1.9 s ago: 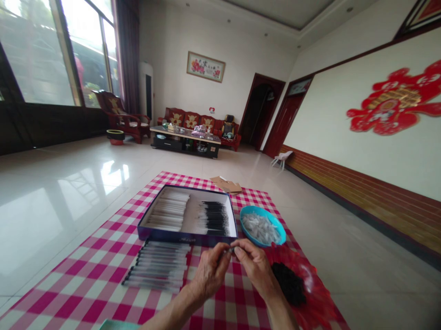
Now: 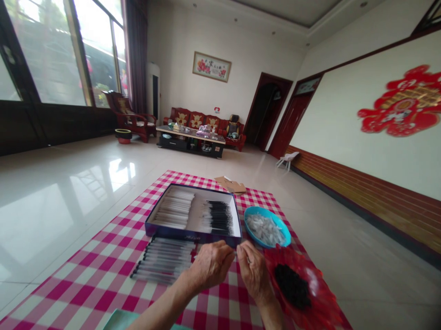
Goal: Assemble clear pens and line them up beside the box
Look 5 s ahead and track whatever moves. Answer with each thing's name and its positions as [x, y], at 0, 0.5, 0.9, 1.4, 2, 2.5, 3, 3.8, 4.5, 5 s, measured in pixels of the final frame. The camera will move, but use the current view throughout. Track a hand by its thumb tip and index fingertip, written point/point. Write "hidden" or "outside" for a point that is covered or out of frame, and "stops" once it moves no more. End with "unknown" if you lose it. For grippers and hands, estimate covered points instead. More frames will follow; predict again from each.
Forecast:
clear pen: [219, 253] [216, 250] [215, 247] [215, 248] [215, 248] [215, 249] [215, 249] [219, 236] [220, 246] [221, 250]
left hand: [232, 253]/[228, 263] [228, 250]/[225, 258] [228, 249]/[226, 256] [229, 250]/[226, 257] [229, 251]/[227, 258] [228, 252]/[226, 259] [228, 251]/[226, 258] [218, 226]/[221, 227] [230, 245]/[235, 244] [232, 247]/[237, 249]
right hand: [240, 247]/[238, 259] [238, 247]/[234, 250] [240, 246]/[236, 252] [239, 246]/[236, 257] [240, 246]/[235, 257] [237, 246]/[235, 259] [236, 246]/[235, 262] [235, 241]/[231, 256] [272, 227]/[272, 230] [263, 224]/[266, 225]

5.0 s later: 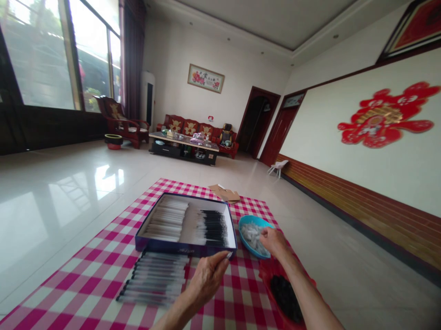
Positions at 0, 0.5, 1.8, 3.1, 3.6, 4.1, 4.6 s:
clear pen: [216, 263] [218, 261] [221, 267] [213, 268] [215, 261] [162, 262] [167, 258]
clear pen cap: [260, 236] [239, 248] [231, 257] [223, 259] [229, 249] hidden hidden
left hand: [228, 260]/[232, 262] [228, 259]/[233, 262] [231, 258]/[227, 281] [220, 261]/[225, 262] [223, 257]/[224, 266] [170, 267]/[178, 268] [164, 263]/[167, 267]
right hand: [258, 234]/[260, 235] [243, 245]/[242, 242] [236, 251]/[234, 246] [227, 249]/[225, 249] [245, 248]/[237, 245] unknown

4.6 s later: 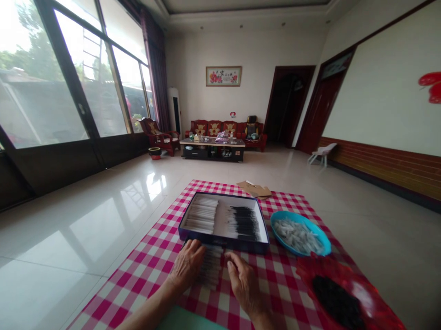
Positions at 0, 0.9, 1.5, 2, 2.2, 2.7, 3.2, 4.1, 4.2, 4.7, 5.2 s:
clear pen: hidden hidden [205, 210] [215, 218] [214, 218] [214, 219] [221, 221] [243, 254] [243, 255] [242, 263] [241, 263]
black ink refill: hidden hidden hidden hidden hidden [239, 234] [240, 219] [261, 255] [261, 255] [256, 261] hidden
left hand: [202, 251]/[205, 255] [206, 229]/[206, 232] [210, 215]/[211, 216] [223, 215]/[224, 214] [221, 214]/[223, 216] [221, 213]/[223, 217] [230, 217]/[233, 212] [255, 253]/[258, 260] [254, 256]/[257, 264] [251, 264]/[255, 267] [250, 263]/[255, 261]
right hand: [229, 262]/[224, 255] [230, 261]/[225, 255] [230, 260]/[225, 257] [242, 254]/[237, 249] [245, 229]/[239, 227] [245, 237]/[241, 239] [245, 223]/[243, 228] [277, 240]/[294, 231] [276, 245]/[293, 236] [266, 255]/[271, 251] [260, 262]/[254, 260]

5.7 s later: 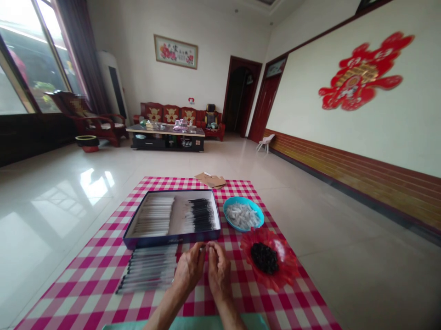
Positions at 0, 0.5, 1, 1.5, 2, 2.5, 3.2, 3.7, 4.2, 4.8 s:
clear pen: [196, 253] [199, 256] [199, 255] [200, 258] [203, 259] [202, 260] [199, 261] [197, 264] [197, 260] [196, 258]
small black pen end plug: hidden [254, 248] [246, 240] [218, 252] [216, 255] [214, 256] [212, 257] hidden hidden hidden
left hand: [203, 249]/[207, 247] [205, 254]/[211, 248] [207, 253]/[211, 252] [209, 255]/[213, 256] [210, 257]/[216, 259] [208, 259]/[214, 263] [207, 257]/[208, 264] [212, 259]/[212, 267] [209, 256]/[209, 263] [208, 256]/[209, 264]
right hand: [213, 248]/[208, 243] [257, 250]/[252, 248] [248, 243]/[245, 237] [221, 252]/[216, 249] [218, 254]/[212, 252] [216, 256]/[212, 252] [215, 256]/[210, 257] [218, 254]/[216, 264] [219, 256]/[215, 259] [217, 256]/[213, 260]

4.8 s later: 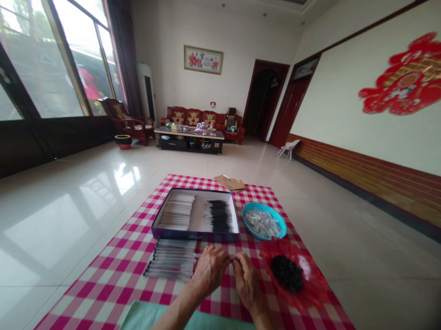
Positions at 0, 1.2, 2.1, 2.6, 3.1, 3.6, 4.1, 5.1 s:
clear pen: [214, 258] [216, 260] [219, 246] [216, 248] [218, 252] [217, 256] [222, 266] [225, 268]
clear pen cap: hidden hidden hidden hidden [252, 219] [237, 247] [235, 259] [233, 260]
left hand: [226, 258]/[227, 266] [227, 261]/[227, 271] [219, 237]/[220, 244] [223, 245]/[224, 240] [224, 249]/[228, 247] [223, 254]/[229, 246] [228, 267]/[235, 268] [230, 264]/[237, 264]
right hand: [236, 260]/[231, 262] [235, 259]/[233, 271] [235, 254]/[228, 275] [255, 230]/[249, 227] [254, 219]/[250, 217] [241, 250]/[236, 244] [238, 258]/[233, 252] [237, 255]/[234, 251]

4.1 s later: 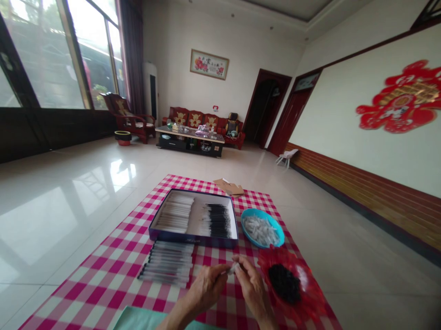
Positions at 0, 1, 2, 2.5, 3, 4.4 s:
clear pen: [220, 273] [223, 275] [188, 255] [173, 246] [173, 247] [174, 243]
right hand: [237, 266]/[232, 259] [236, 262]/[233, 258] [245, 262]/[240, 255] [241, 263]/[234, 258] [240, 263]/[234, 259] [228, 267]/[225, 262]

